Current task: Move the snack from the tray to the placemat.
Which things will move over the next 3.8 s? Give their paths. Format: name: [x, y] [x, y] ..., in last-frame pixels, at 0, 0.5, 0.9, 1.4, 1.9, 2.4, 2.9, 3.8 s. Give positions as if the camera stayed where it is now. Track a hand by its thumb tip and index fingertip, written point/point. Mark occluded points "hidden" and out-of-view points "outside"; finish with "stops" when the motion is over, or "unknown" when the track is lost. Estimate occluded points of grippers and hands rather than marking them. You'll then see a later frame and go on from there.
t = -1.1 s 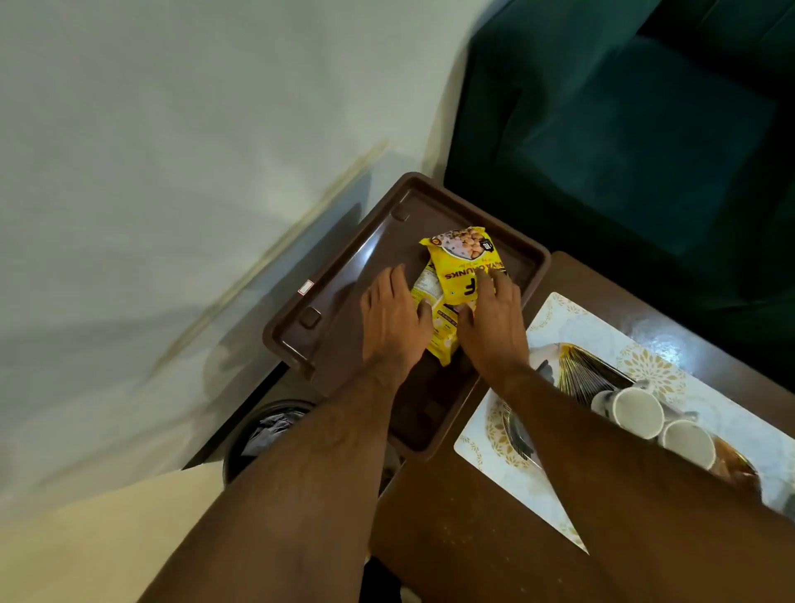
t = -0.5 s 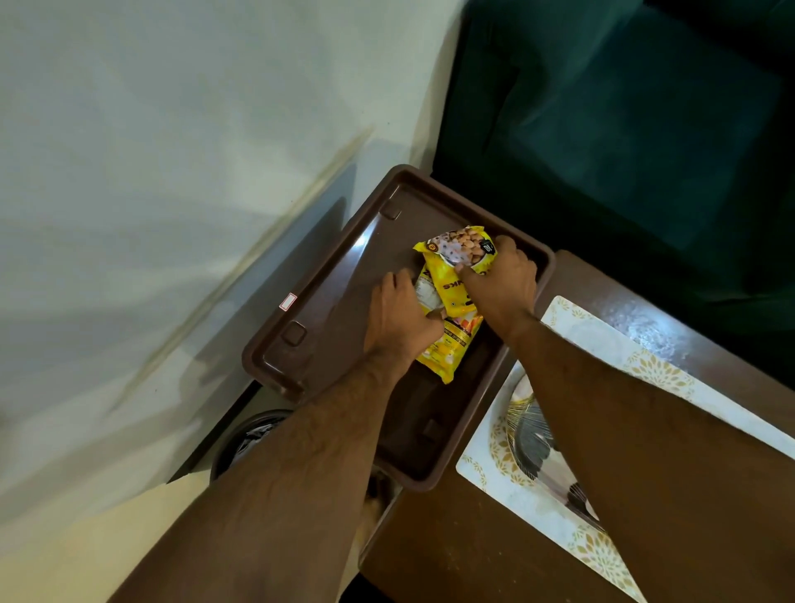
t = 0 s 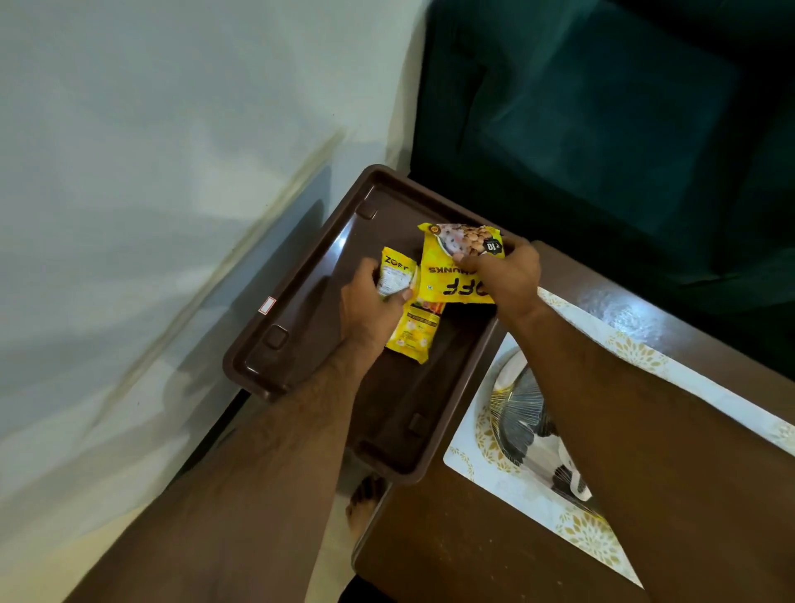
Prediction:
yellow soya chunks packet: [460, 264] [501, 256] [476, 284] [497, 306] [685, 348] outside [754, 492] [713, 487]
yellow soya chunks packet: [409, 305] [380, 279] [364, 311] [394, 288] [547, 322] [535, 353] [543, 391] [545, 405]
left hand: [410, 294]/[389, 278] [374, 294]/[392, 282] [339, 334]/[332, 305] [404, 310]/[369, 277] [557, 318]/[539, 299] [539, 351]/[523, 320] [550, 384]/[536, 354] [553, 374]/[526, 341]
right hand: [455, 258]/[493, 245] [499, 256]/[534, 247] [474, 290]/[502, 268] [492, 304]/[510, 284] [666, 340]/[695, 318] outside [740, 463]/[784, 463] [739, 478]/outside

